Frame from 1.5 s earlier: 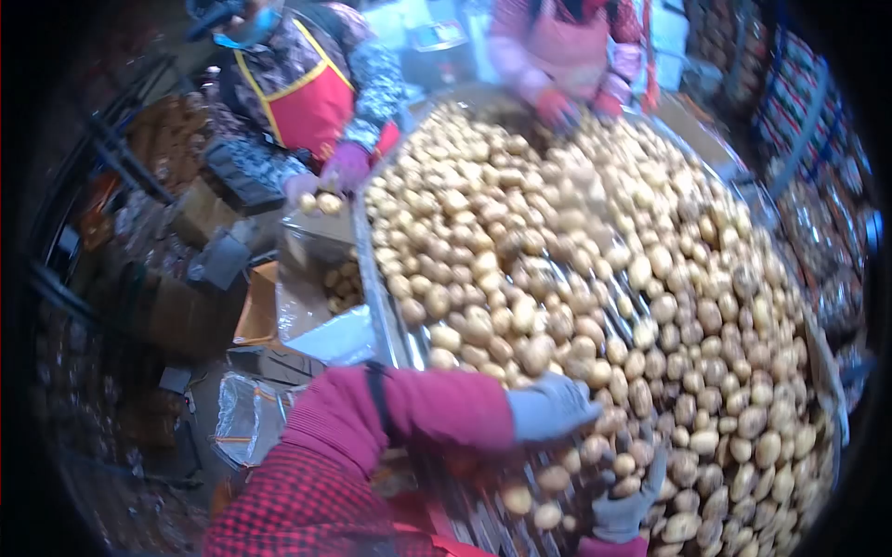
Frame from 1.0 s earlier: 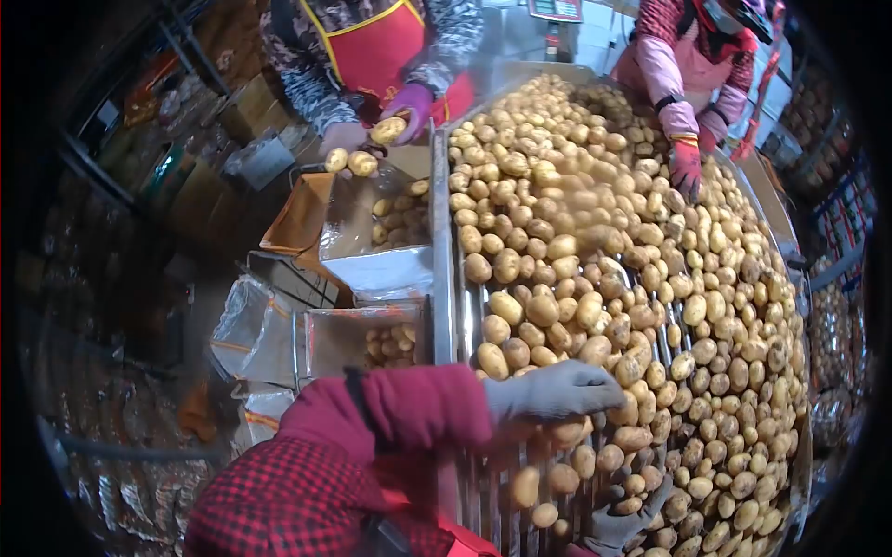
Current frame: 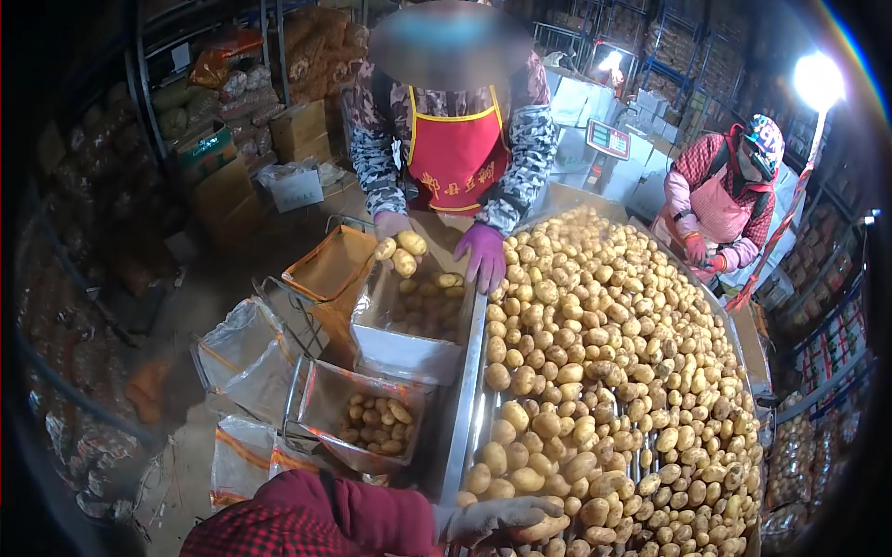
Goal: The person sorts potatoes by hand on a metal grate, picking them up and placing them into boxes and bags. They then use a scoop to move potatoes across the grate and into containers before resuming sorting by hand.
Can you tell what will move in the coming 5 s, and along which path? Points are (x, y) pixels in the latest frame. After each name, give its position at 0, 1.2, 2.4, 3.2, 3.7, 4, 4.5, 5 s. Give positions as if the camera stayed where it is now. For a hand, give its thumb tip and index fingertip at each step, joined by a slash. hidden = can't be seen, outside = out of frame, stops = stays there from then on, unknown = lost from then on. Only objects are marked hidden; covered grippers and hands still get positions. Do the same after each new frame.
large oblong potato: (538, 525) (528, 532) (426, 328) hidden hidden hidden hidden hidden
left hand: (538, 523)/(572, 521) (528, 552)/(552, 524) (430, 320)/(427, 311) (512, 540)/outside (562, 428)/(586, 436) (606, 489)/(636, 488) (596, 499)/(612, 499) (581, 415)/(602, 400)
right hand: (610, 529)/(615, 511) outside/(614, 550) outside/(620, 554) outside/(630, 551) outside/(630, 551) outside/(631, 553) outside/(642, 556) outside/(642, 555)

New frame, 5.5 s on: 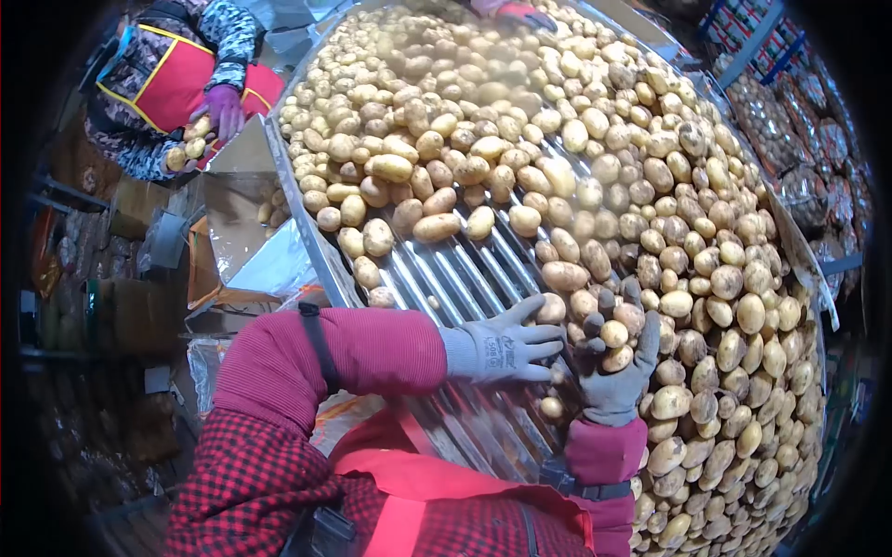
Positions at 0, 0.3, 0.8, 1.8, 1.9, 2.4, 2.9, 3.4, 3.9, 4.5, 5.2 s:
white plastic scoop: (799, 255) (799, 255) (799, 255) (799, 255) (799, 255) (799, 255) (799, 255) (799, 255) (799, 255) (796, 240) (536, 399)
handful of small potatoes: (619, 336) (618, 334) (602, 333) (369, 430) (354, 419) (306, 430) hidden hidden hidden hidden hidden
left hand: (505, 373)/(553, 372) (439, 279)/(462, 259) (531, 301)/(552, 296) (383, 405)/(403, 365) (373, 422)/(397, 376) (311, 443)/(318, 412) (195, 357)/(186, 346) (373, 299)/(370, 260) (393, 311)/(393, 273) (397, 307)/(400, 276) (391, 314)/(390, 282)
right hand: (653, 321)/(629, 288) (648, 320)/(629, 284) (610, 333)/(622, 280) (348, 425)/(349, 359) (332, 437)/(326, 379) (318, 443)/(303, 399) (391, 412)/(389, 369) (563, 478)/(587, 426) (842, 328)/(862, 318) (819, 292)/(822, 280) (659, 477)/(670, 442)

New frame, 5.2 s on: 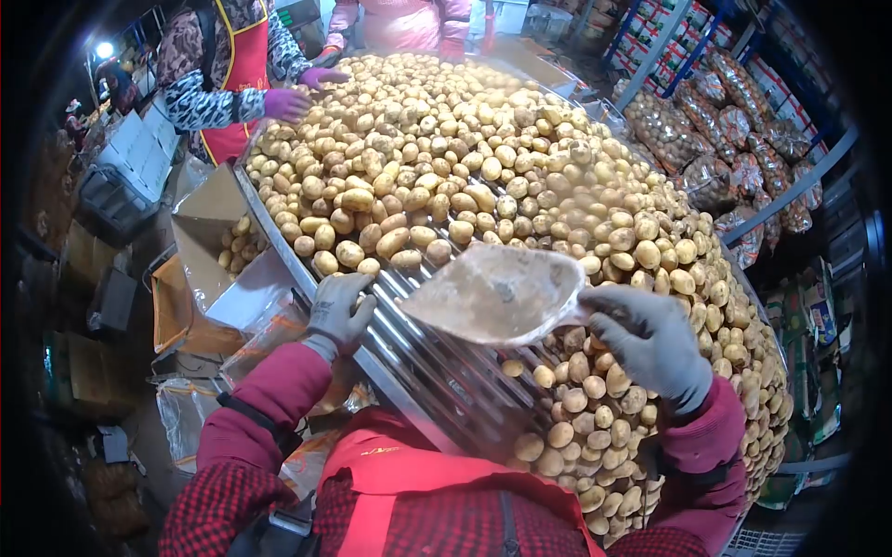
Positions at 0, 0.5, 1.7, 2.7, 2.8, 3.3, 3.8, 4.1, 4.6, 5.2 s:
white plastic scoop: (498, 294) (464, 291) (379, 204) (406, 140) (411, 120) (466, 69) (411, 177) (421, 278) (434, 231) (425, 231)
left hand: (372, 302)/(369, 278) (371, 302)/(367, 279) (321, 253)/(317, 225) (317, 219)/(315, 196) stops
right hand: (597, 320)/(593, 298) (516, 338)/(518, 317) (416, 250)/(411, 253) (418, 180)/(415, 187) (423, 154)/(419, 160) (471, 103)/(484, 107) (466, 238)/(460, 256) (470, 361)/(457, 369) (468, 298)/(456, 306) (450, 301)/(442, 307)

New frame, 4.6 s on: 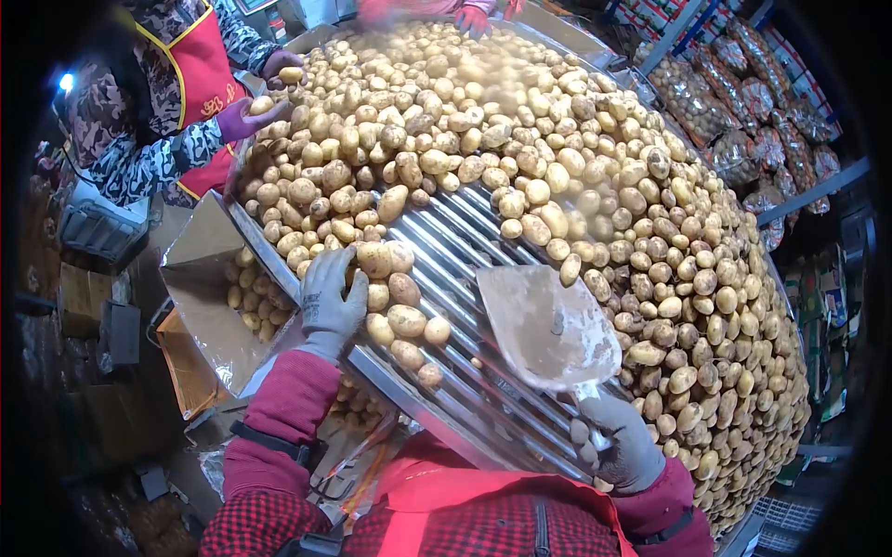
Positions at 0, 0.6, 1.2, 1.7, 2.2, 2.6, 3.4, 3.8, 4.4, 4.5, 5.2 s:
white plastic scoop: (552, 327) (531, 319) (554, 333) (548, 349) (558, 385) (626, 354) (568, 360) (547, 299) (501, 162) (503, 162) (455, 84)
right hand: (592, 402)/(574, 405) (570, 403)/(558, 406) (593, 406)/(575, 407) (596, 425)/(581, 440) (599, 462)/(587, 476) (636, 452)/(615, 456) (607, 439)/(594, 446) (582, 363)/(571, 372) (527, 197)/(523, 206) (523, 197)/(518, 207) (478, 125)/(479, 138)

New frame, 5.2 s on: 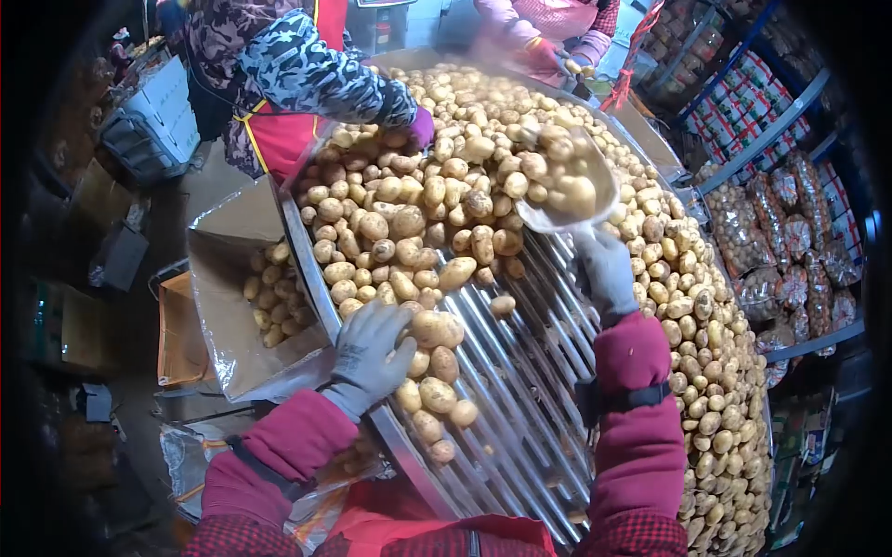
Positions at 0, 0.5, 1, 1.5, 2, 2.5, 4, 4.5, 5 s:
white plastic scoop: (566, 182) (580, 149) (585, 449) (481, 435) (446, 362) (462, 365) (696, 258) (609, 317) (611, 319)
left hand: (410, 345)/(406, 313) (404, 340)/(404, 314) (404, 335)/(402, 306) (403, 327)/(390, 292) (426, 329)/(424, 289) (403, 317)/(392, 276) (395, 304)/(390, 276) (506, 253)/(514, 228) (528, 164)/(516, 143)
right hand: (574, 233)/(567, 243) (591, 231)/(607, 229) (644, 508)/(636, 506) (530, 495)/(517, 494) (460, 408)/(449, 409) (477, 423)/(465, 419) (676, 322)/(683, 327) (588, 386)/(580, 394) (591, 386)/(577, 400)

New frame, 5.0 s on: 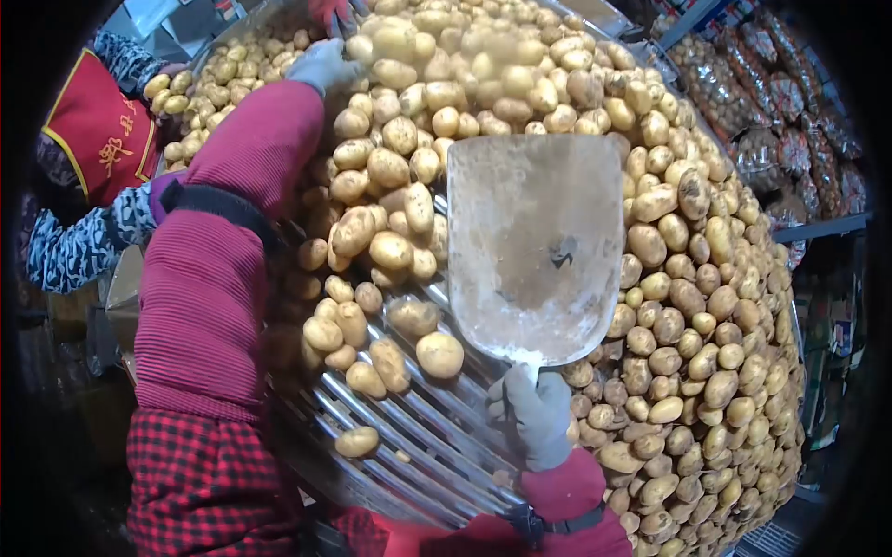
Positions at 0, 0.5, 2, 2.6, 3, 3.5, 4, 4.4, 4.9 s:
white plastic scoop: (534, 249) (530, 249) (532, 252) (519, 256) (519, 258) (610, 349) (850, 393) (807, 378) hidden
small yellow potato: hidden (316, 75) (228, 286) (313, 538) (268, 548) hidden hidden hidden hidden
left hand: (362, 67)/(345, 50) (324, 87)/(320, 72) (228, 296)/(242, 251) (301, 539)/(309, 523) (269, 554)/(263, 543) (251, 523)/(234, 506) (383, 505)/(382, 483) (391, 498)/(393, 477) (395, 500)/(394, 480)
right hand: (514, 365)/(501, 385) (513, 367)/(501, 381) (514, 360)/(514, 372) (529, 341)/(526, 336) (531, 337)/(521, 319) (572, 425)/(564, 419) (803, 452)/(804, 454) (807, 418)/(809, 411) (816, 369)/(815, 347)

